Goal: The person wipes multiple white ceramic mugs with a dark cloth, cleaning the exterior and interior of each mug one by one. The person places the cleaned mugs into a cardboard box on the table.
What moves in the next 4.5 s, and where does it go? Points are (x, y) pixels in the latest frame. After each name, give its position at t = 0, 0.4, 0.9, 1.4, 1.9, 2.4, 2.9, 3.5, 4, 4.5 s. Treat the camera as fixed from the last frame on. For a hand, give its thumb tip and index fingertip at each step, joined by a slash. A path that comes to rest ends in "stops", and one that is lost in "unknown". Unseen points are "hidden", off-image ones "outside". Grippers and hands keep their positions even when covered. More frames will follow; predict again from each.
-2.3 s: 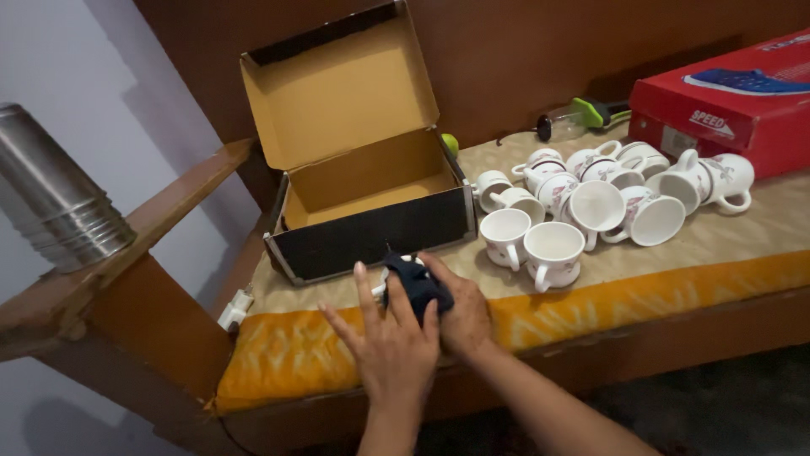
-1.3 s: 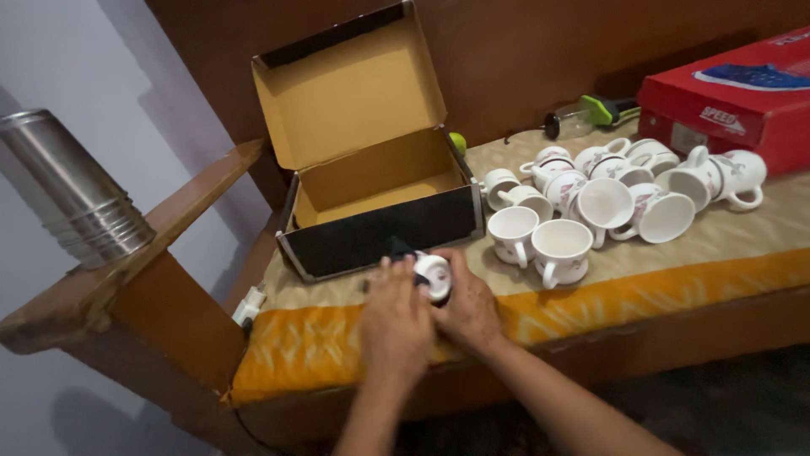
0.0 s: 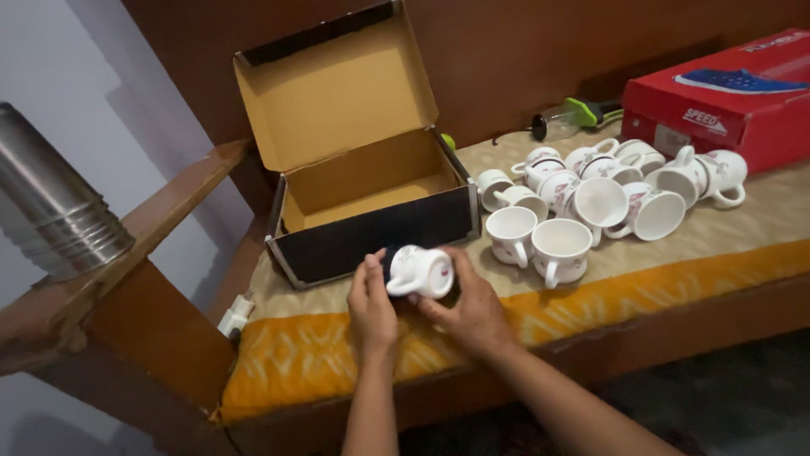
white floral ceramic mug: (424, 272) (424, 266) (429, 264) (448, 253) (416, 278) (396, 290) (390, 300) (376, 299) (384, 305) (384, 306)
dark navy cloth: (392, 263) (392, 294) (401, 299) (409, 279) (432, 310) (441, 314) (435, 288) (386, 286) (373, 299) (372, 305)
left hand: (373, 258)/(392, 257) (414, 290)/(422, 281) (391, 285)/(392, 264) (405, 287)/(391, 267) (413, 308)/(390, 242) (367, 279)/(389, 258) (352, 269)/(383, 275) (358, 266)/(378, 278) (358, 269)/(381, 275) (348, 272)/(377, 282)
right hand: (415, 298)/(436, 252) (424, 282)/(436, 248) (436, 262)/(436, 266) (484, 243)/(456, 249) (420, 282)/(425, 280) (416, 298)/(437, 253) (431, 247)/(449, 268) (387, 321)/(394, 271) (388, 310)/(380, 288) (394, 331)/(376, 314)

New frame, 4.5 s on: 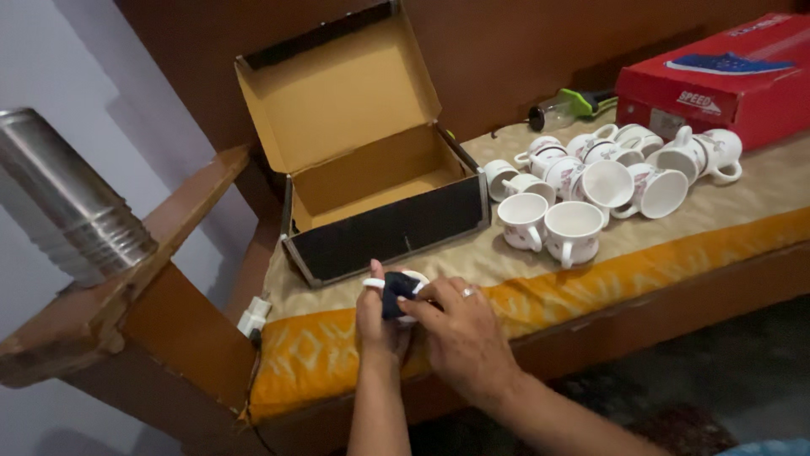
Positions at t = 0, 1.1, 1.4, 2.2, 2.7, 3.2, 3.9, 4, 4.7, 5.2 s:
white floral ceramic mug: (404, 296) (385, 292) (374, 286) (399, 295) (421, 265) (437, 266) (438, 269) (439, 268) (444, 270) (446, 269)
dark navy cloth: (399, 293) (397, 275) (390, 283) (419, 286) (468, 272) (481, 262) (446, 235) (448, 251) (467, 254) (469, 254)
left hand: (366, 264)/(395, 273) (359, 271)/(391, 266) (360, 277)/(398, 270) (378, 277)/(396, 263) (424, 276)/(397, 262) (456, 283)/(403, 226) (464, 274)/(420, 248) (460, 274)/(423, 248) (463, 276)/(428, 250) (466, 278)/(432, 248)
right hand: (422, 317)/(404, 301) (408, 315)/(405, 280) (405, 342)/(389, 288) (433, 302)/(423, 282) (468, 266)/(470, 253) (472, 247)/(472, 248) (462, 272)/(452, 250) (456, 278)/(455, 267) (445, 263)/(446, 248) (444, 259)/(451, 248)

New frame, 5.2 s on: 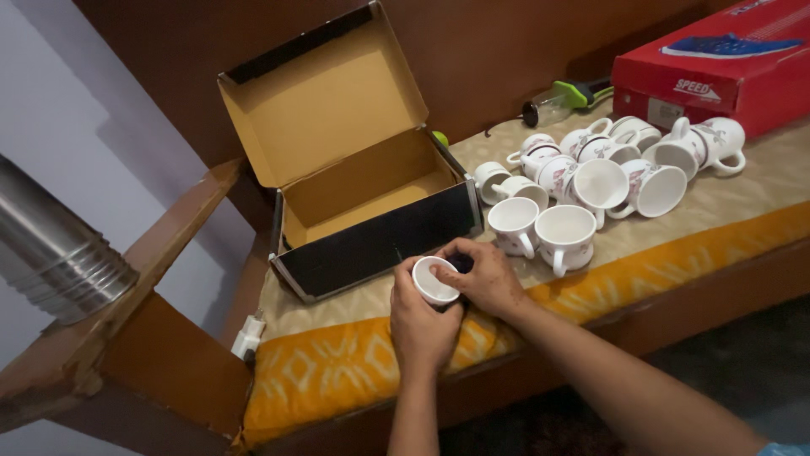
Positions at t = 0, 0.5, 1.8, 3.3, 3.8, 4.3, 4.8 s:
white floral ceramic mug: (435, 282) (429, 283) (392, 277) (405, 282) (402, 282) stops
dark navy cloth: (461, 263) (463, 264) (459, 263) (451, 273) (457, 284) (450, 275) (447, 277)
left hand: (456, 290)/(420, 261) (453, 291)/(416, 261) (424, 287)/(381, 251) (441, 291)/(408, 260) (430, 298)/(398, 261) stops
right hand: (434, 270)/(442, 258) (441, 261)/(441, 254) (459, 266)/(452, 236) (442, 283)/(453, 269) (441, 286)/(462, 278) (450, 258)/(475, 255) (448, 285)/(441, 263)

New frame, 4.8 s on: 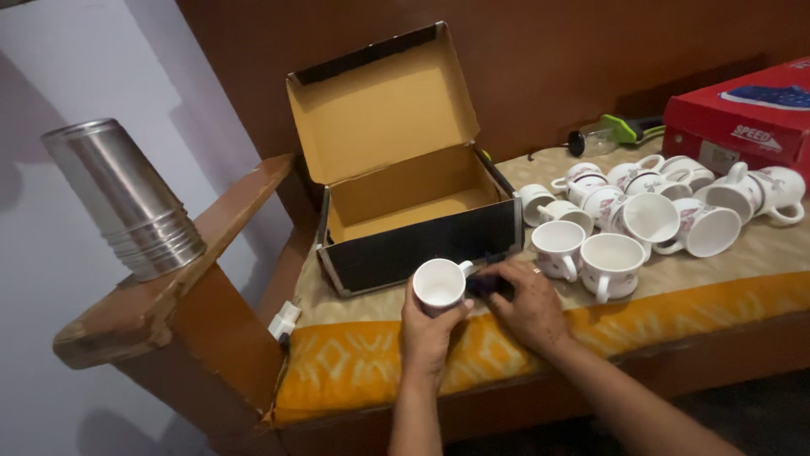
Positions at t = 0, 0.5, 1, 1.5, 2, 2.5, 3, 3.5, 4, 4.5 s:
white floral ceramic mug: (439, 286) (439, 285) (445, 294) (440, 293) (446, 283) (451, 288) (443, 280) (445, 287) (461, 282) (433, 282)
dark navy cloth: (487, 286) (495, 281) (455, 282) (443, 286) (440, 287) (446, 287) (435, 282) (446, 287) (497, 281) (493, 280)
left hand: (471, 303)/(440, 271) (468, 299)/(430, 276) (472, 306)/(448, 267) (455, 309)/(436, 269) (465, 307)/(448, 271) (462, 307)/(447, 269) (447, 298)/(435, 267) (459, 311)/(448, 269) (473, 306)/(449, 264) (408, 279)/(428, 269)
right hand: (487, 295)/(483, 273) (499, 285)/(512, 264) (476, 313)/(458, 290) (467, 312)/(443, 285) (464, 325)/(439, 297) (464, 339)/(443, 298) (444, 314)/(441, 295) (468, 324)/(449, 285) (488, 300)/(490, 268) (483, 295)/(496, 273)

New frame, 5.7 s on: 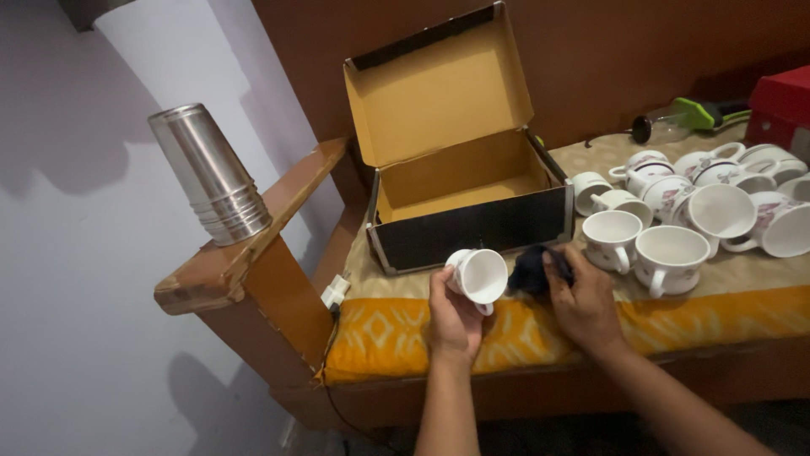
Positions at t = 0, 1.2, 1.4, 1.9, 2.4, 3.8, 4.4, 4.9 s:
white floral ceramic mug: (477, 276) (465, 270) (467, 271) (467, 271) (454, 263) (493, 273) (495, 259) (515, 260)
dark navy cloth: (537, 271) (476, 267) (468, 267) (469, 279) (455, 263) (551, 273) (541, 282) (545, 281)
left hand: (445, 267)/(471, 256) (444, 270)/(477, 264) (444, 270)/(477, 264) (441, 266)/(470, 259) (434, 273)/(465, 271) (469, 259)/(484, 261) (488, 248)/(483, 264) (511, 250)/(512, 255)
right hand: (546, 259)/(551, 257) (469, 339)/(467, 284) (469, 319)/(464, 288) (449, 313)/(467, 269) (454, 321)/(447, 278) (545, 279)/(537, 266) (570, 261)/(543, 264) (546, 284)/(533, 270)

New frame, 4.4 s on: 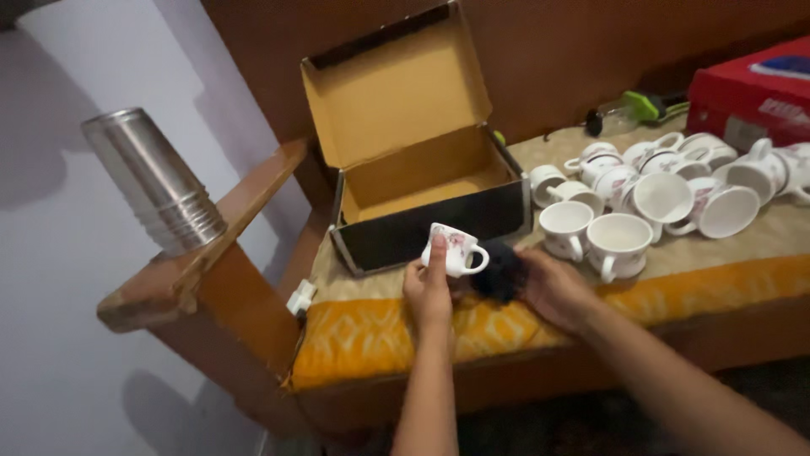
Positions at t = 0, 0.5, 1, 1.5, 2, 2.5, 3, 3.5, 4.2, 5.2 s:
white floral ceramic mug: (451, 251) (469, 250) (443, 250) (443, 247) (442, 249) (438, 252) (440, 251) (448, 252) stops
dark navy cloth: (497, 271) (500, 269) (461, 263) (485, 258) (485, 265) (489, 252) (485, 258) (487, 257) (486, 253) (502, 247)
left hand: (442, 241)/(441, 256) (463, 241)/(468, 246) (416, 244)/(451, 243) (434, 247)/(438, 244) (439, 250)/(439, 240) (434, 252)/(433, 238) (437, 251)/(441, 240) (451, 257)/(445, 239) (459, 262)/(440, 240) (435, 251)/(452, 256)
right hand: (524, 250)/(499, 253) (500, 273)/(488, 259) (457, 303)/(449, 255) (482, 250)/(473, 255) (492, 237)/(474, 244) (494, 243)/(481, 235) (492, 253)/(479, 239) (489, 259)/(480, 241) (489, 251)/(487, 234) (503, 236)/(505, 245)

